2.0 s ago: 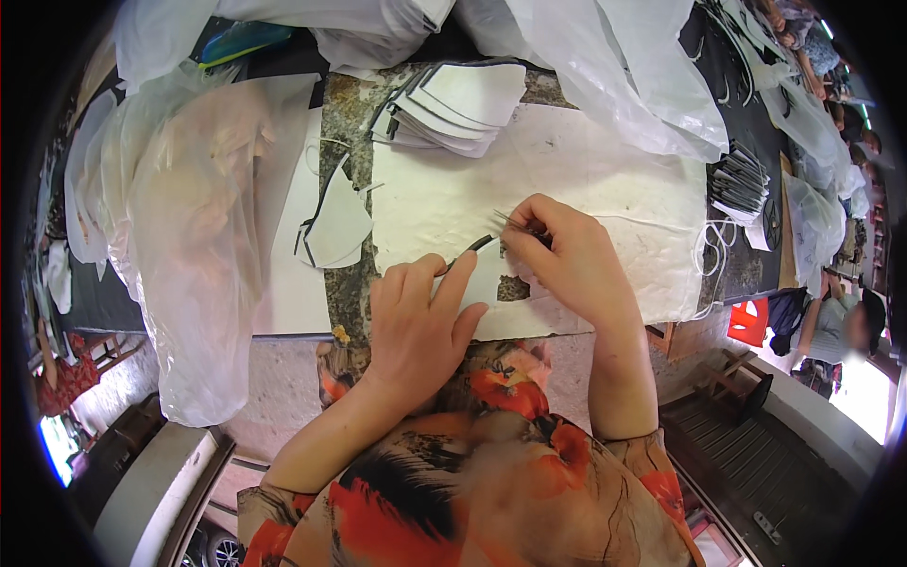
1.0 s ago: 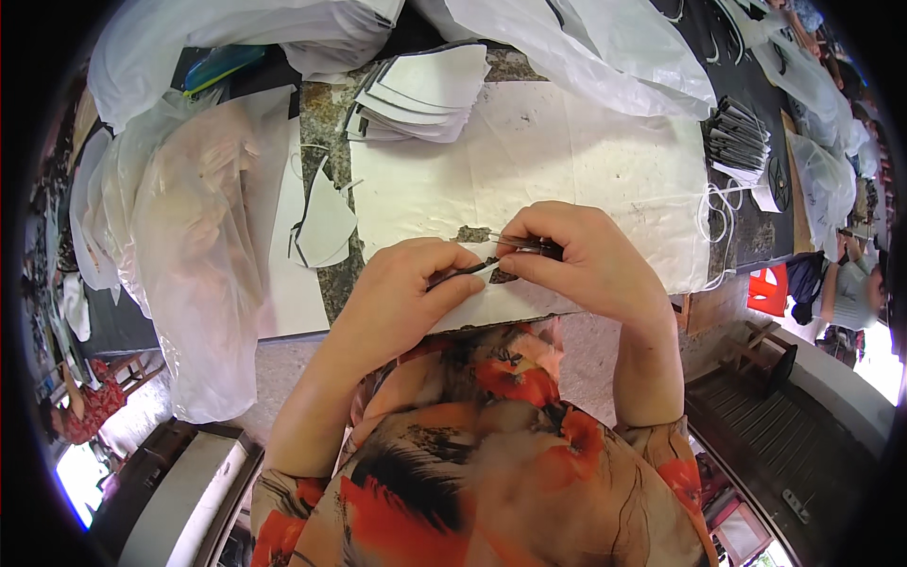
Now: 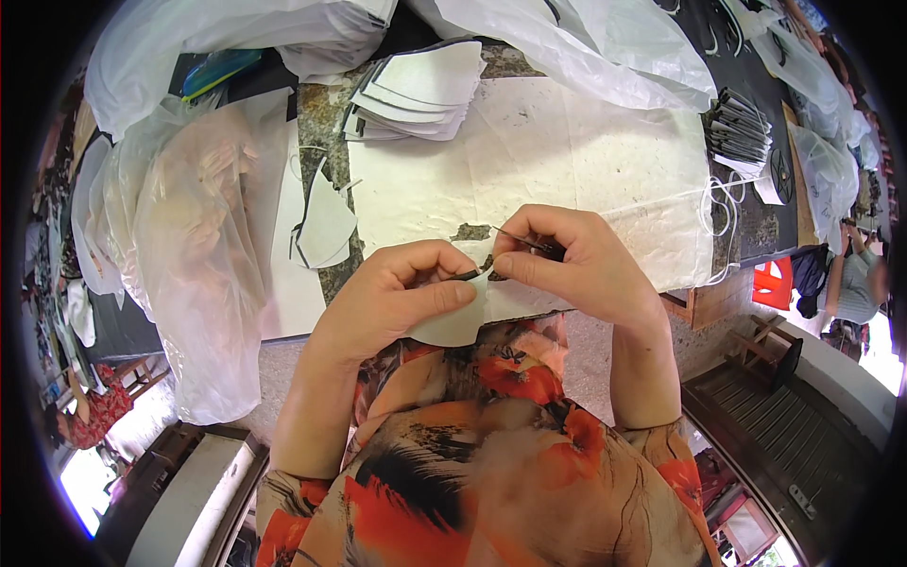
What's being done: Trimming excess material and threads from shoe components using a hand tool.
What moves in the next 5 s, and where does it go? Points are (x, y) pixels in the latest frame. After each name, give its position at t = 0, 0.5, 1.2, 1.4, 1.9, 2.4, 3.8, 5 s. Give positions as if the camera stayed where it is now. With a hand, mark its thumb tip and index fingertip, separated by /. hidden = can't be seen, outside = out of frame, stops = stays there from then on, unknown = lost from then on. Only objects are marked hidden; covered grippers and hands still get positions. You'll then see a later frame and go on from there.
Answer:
black thread snips: (534, 247) (512, 253) (519, 240) (520, 240) (518, 245) (532, 241) (492, 263) (591, 235)
pale shoe panel with black trim: (453, 312) (440, 305) (485, 301) (486, 301) (479, 302) (468, 264) hidden (437, 217)
left hand: (467, 296)/(472, 282) (456, 268)/(468, 251) (499, 270)/(510, 246) (500, 271)/(512, 249) (493, 271)/(503, 251) (455, 238)/(460, 211) (432, 238)/(433, 239) (459, 250)/(460, 193)
right hand: (505, 265)/(506, 258) (510, 273)/(508, 234) (527, 239)/(521, 260) (530, 231)/(527, 268) (524, 233)/(523, 276) (497, 267)/(502, 259) (465, 275)/(457, 266) (539, 253)/(537, 252)

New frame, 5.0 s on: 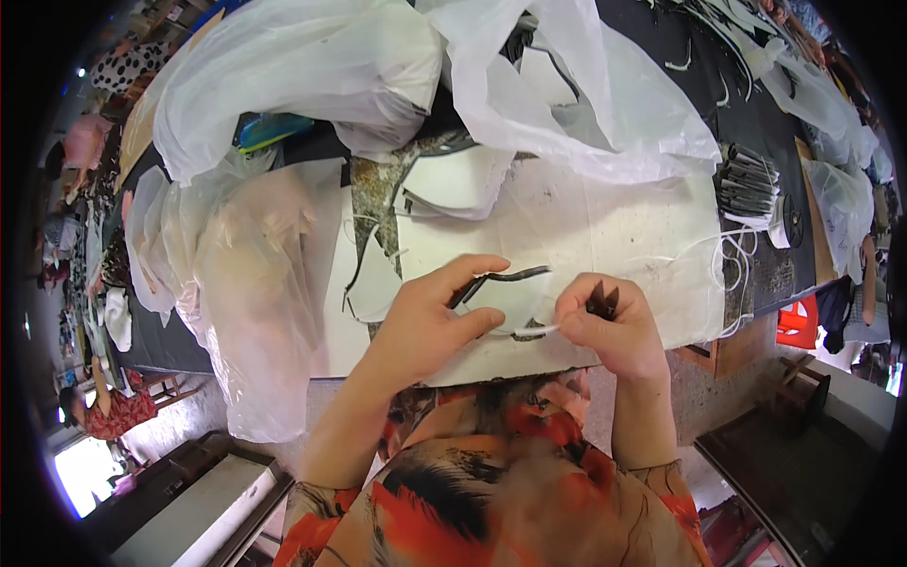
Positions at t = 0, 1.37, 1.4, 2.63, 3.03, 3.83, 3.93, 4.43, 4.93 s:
black thread snips: (602, 302) (523, 290) (523, 289) (511, 287) (517, 281) (519, 275) (523, 269) (536, 258) (547, 247)
pale shoe panel with black trim: (496, 309) (492, 310) (492, 310) (483, 310) (494, 312) (500, 309) (502, 308) (507, 300) (513, 296)
left hand: (492, 312)/(495, 263) (480, 351)/(485, 323) (481, 351)/(486, 323) (483, 349)/(484, 312) (491, 342)/(483, 295) (494, 339)/(485, 294) (495, 338)/(488, 294) (493, 337)/(496, 291) (491, 332)/(507, 282)
right hand: (558, 318)/(557, 317) (497, 301)/(502, 305) (497, 298)/(502, 302) (496, 290)/(504, 287) (502, 286)/(514, 283) (511, 279)/(521, 274) (516, 276)/(524, 271) (530, 266)/(536, 256) (536, 255)/(544, 249)

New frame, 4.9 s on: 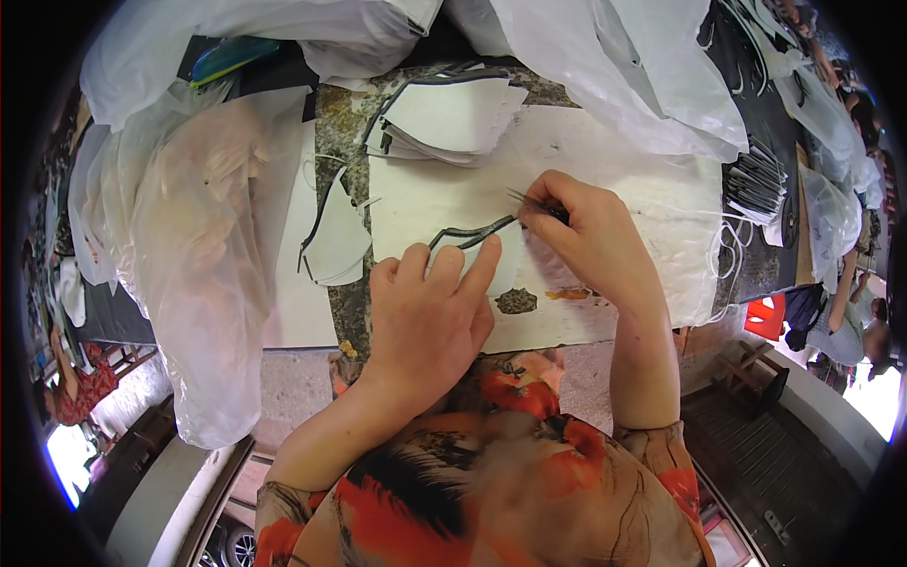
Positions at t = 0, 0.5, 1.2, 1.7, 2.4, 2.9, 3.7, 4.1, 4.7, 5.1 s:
black thread snips: (543, 207) (540, 206) (557, 221) (576, 229) (573, 258) (575, 263) (586, 268) (579, 260) (539, 270) (533, 270)
pale shoe panel with black trim: (499, 259) (501, 258) (495, 261) (490, 269) (488, 294) (486, 303) (492, 324) (500, 322) (483, 334) (487, 332)
left hand: (471, 299)/(494, 243) (470, 297)/(492, 239) (468, 296)/(473, 231) (470, 299)/(473, 227) (488, 287)/(484, 260) (492, 293)/(482, 271) (499, 309)/(506, 291) (519, 294)/(511, 288) (504, 293)/(509, 281) (512, 289)/(515, 275)
right hand: (531, 214)/(537, 209) (530, 211)/(537, 206) (532, 244)/(536, 226) (530, 251)/(531, 247) (541, 276)/(537, 265) (539, 277)/(545, 272) (541, 285)/(539, 285) (546, 279)/(536, 277) (541, 292)/(526, 264) (552, 277)/(535, 282)

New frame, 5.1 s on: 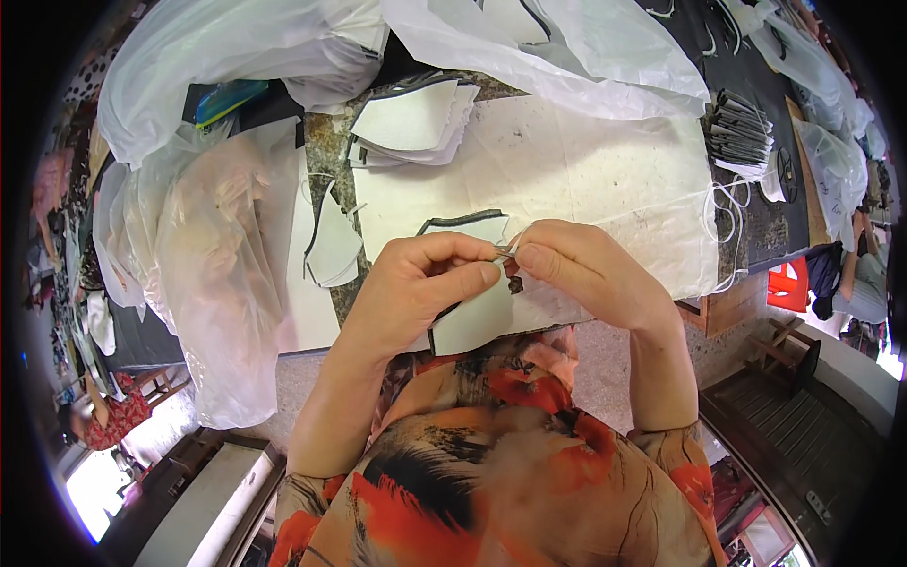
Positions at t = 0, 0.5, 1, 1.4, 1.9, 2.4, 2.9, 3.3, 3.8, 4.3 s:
black thread snips: (509, 251) (522, 232) (512, 233) (528, 110) (514, 104) (507, 102) (506, 110) (517, 107) (532, 259) (531, 247)
pale shoe panel with black trim: (473, 316) (361, 289) hidden hidden hidden (322, 236) stops
pale shoe panel with black trim: hidden (423, 115) (423, 115) (423, 121) (438, 128) (432, 134) (442, 148) (451, 254) (447, 269) (447, 269)
left hand: (492, 271)/(496, 259) (368, 255)/(373, 247) (402, 141)/(362, 91) (398, 147)/(369, 98) (419, 150)/(411, 108) (419, 155)/(422, 105) (420, 151)/(425, 138) (425, 247)/(418, 232) (458, 209)/(467, 196) (476, 246)/(475, 244)
right hand: (523, 253)/(516, 264) (530, 229)/(509, 256) (523, 227)/(500, 252) (491, 116)/(498, 103) (475, 121)/(484, 123) (469, 122)/(476, 122) (475, 127)/(481, 132) (482, 123)/(491, 127) (510, 264)/(498, 261) (506, 258)/(503, 243)

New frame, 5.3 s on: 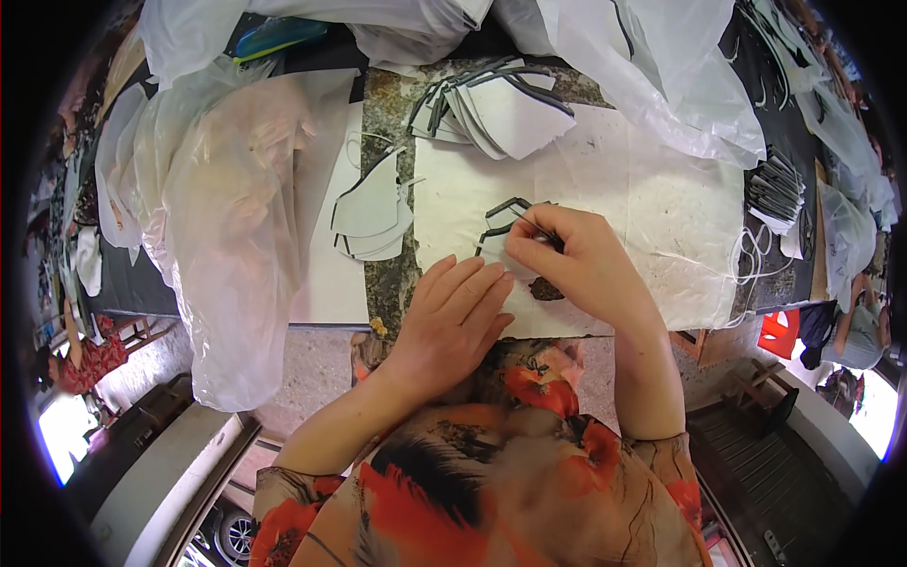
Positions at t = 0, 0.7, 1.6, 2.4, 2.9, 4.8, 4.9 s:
black thread snips: (541, 232) (540, 230) (539, 229) (551, 218) (552, 210) (558, 192) (559, 192)
pale shoe panel with black trim: (507, 257) (506, 261) (515, 267) (528, 259) (532, 253) (542, 244) (542, 243)
left hand: (505, 318)/(508, 280) (505, 314)/(508, 281) (510, 308)/(506, 250) (518, 302)/(511, 244) (515, 303)/(516, 241) (505, 297)/(526, 223) (506, 296)/(524, 219)
right hand: (516, 246)/(522, 246) (525, 232)/(532, 227) (526, 231)/(536, 226) (541, 223)/(546, 222) (545, 219)/(552, 206) (549, 196)/(559, 190) (550, 196)/(561, 191)

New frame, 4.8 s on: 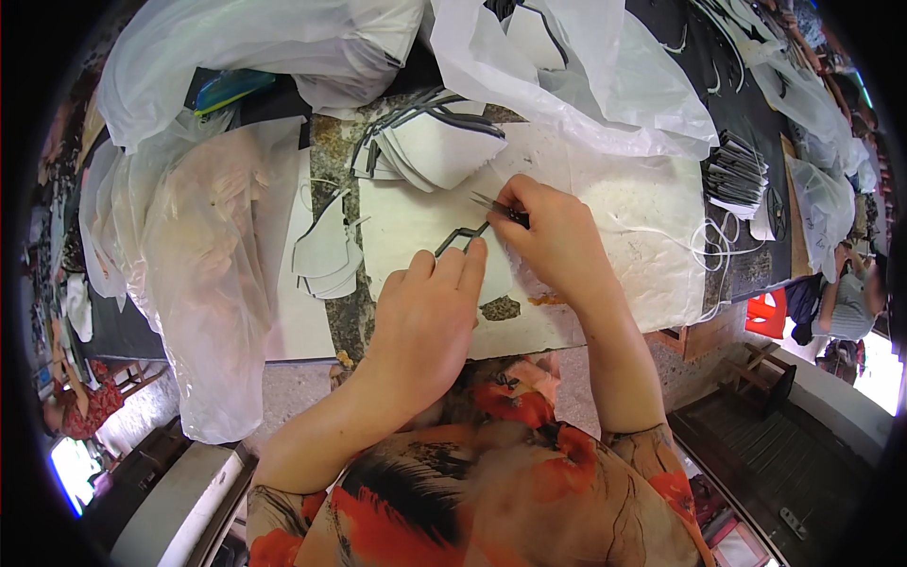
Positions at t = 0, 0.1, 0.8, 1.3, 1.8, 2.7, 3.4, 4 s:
black thread snips: (505, 211) (505, 211) (548, 238) (545, 246) (524, 252) (479, 268) (510, 251) (475, 294)
pale shoe panel with black trim: (490, 265) (491, 264) (482, 293) (480, 297) (451, 333) (431, 336) (430, 318) (473, 240)
left hand: (463, 320)/(474, 246) (464, 318)/(471, 243) (448, 324)/(440, 267) (455, 302)/(445, 284) (468, 303)/(461, 285) (448, 301)/(455, 276) (438, 280)/(439, 263) (419, 206)/(398, 203)
right hand: (495, 217)/(506, 209) (496, 217)/(508, 210) (523, 268)/(529, 259) (514, 275)/(519, 269) (497, 287)/(493, 274) (492, 262)/(470, 285) (507, 264)/(494, 286) (472, 315)/(468, 304)

